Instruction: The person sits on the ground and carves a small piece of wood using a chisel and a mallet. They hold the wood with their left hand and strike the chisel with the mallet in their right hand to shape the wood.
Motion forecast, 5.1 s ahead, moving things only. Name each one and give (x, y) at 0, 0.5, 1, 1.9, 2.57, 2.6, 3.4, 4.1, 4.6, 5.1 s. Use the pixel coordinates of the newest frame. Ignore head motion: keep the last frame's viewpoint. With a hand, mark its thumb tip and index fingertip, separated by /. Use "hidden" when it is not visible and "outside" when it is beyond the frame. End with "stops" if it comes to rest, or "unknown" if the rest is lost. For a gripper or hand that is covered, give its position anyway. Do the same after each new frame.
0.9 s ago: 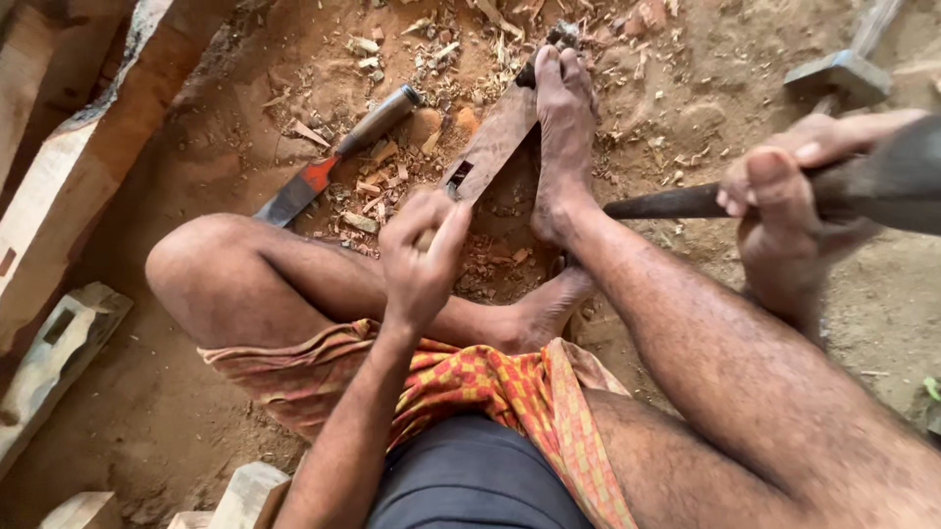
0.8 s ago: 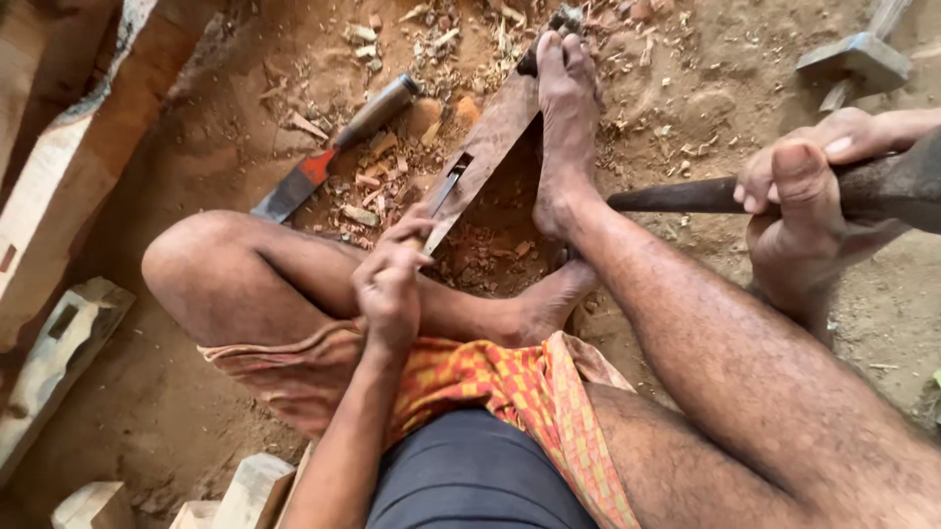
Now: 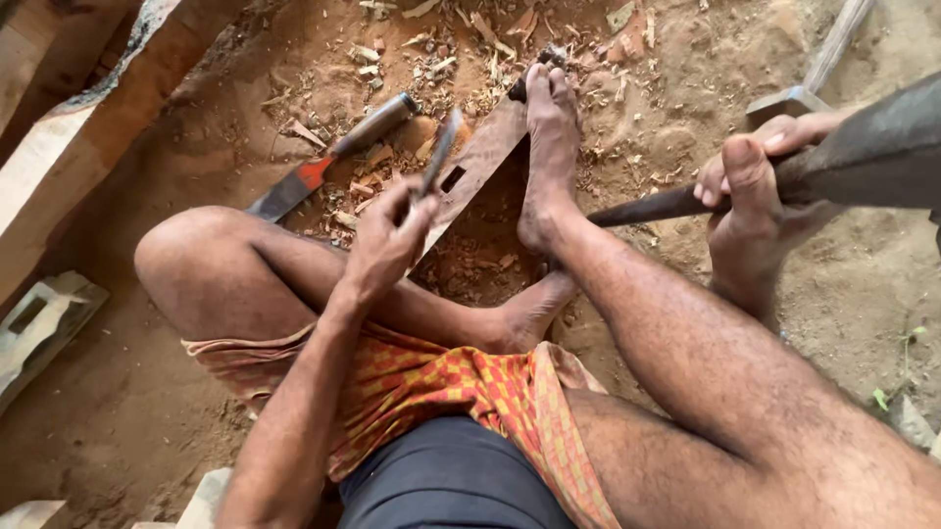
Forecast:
narrow chisel with round wooden handle: (422, 184) (421, 141) (437, 118) (453, 132) (449, 132) (444, 131) (452, 125) (518, 157) (494, 118) (426, 231)
iron adze with dark handle (mallet): (823, 169) (845, 190) (833, 211) (812, 197) (816, 199) (818, 202) (832, 231) (792, 158) (759, 186) (770, 225)
left hand: (431, 207)/(430, 200) (439, 174)/(448, 134) (483, 112)/(460, 109) (499, 130)/(476, 127) (500, 135)/(483, 132) (498, 137)/(482, 131) (504, 136)/(483, 136) (538, 185)/(543, 143) (534, 107)/(531, 133) (471, 269)/(448, 273)
right hand: (538, 81)/(534, 72) (538, 60)/(526, 66) (543, 59)/(537, 79) (541, 66)/(557, 81) (541, 64)/(548, 70) (542, 66)/(543, 72) (537, 98)/(565, 73) (523, 122)/(542, 94) (552, 96)/(553, 94) (534, 101)/(539, 89)

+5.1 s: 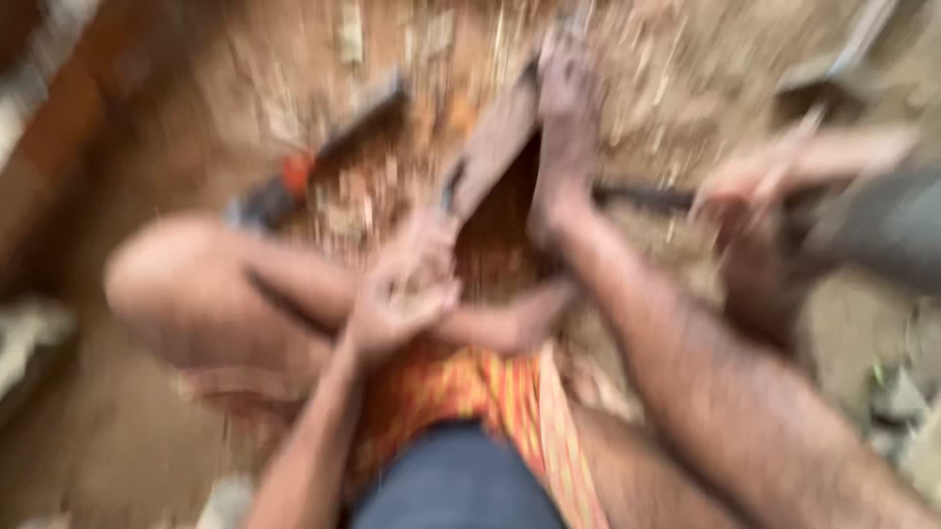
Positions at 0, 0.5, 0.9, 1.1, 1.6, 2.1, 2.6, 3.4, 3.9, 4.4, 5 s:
narrow chisel with round wooden handle: (426, 242) (391, 190) (435, 127) (444, 136) (458, 158) (483, 183) (505, 206) (462, 180) (438, 179) (413, 178) (460, 180)
iron adze with dark handle (mallet): (816, 223) (823, 232) (797, 225) (795, 221) (797, 212) (576, 181) (775, 230) (789, 202) (620, 188) (795, 238) (790, 195)
left hand: (481, 285)/(454, 289) (371, 243)/(344, 208) (489, 144)/(462, 146) (493, 153)/(464, 155) (504, 178)/(475, 175) (487, 205)/(480, 164) (528, 227)/(518, 220) (510, 186)/(483, 186) (477, 156)/(468, 139) (474, 170)/(450, 183) (513, 181)/(483, 182)
right hand: (546, 73)/(549, 53) (557, 66)/(574, 49) (545, 62)/(548, 46) (527, 101)/(561, 54) (511, 107)/(545, 40) (549, 162)/(559, 138) (779, 150)/(746, 76) (544, 52)/(530, 59) (560, 152)/(577, 128) (607, 67)/(579, 43) (549, 57)/(536, 63)

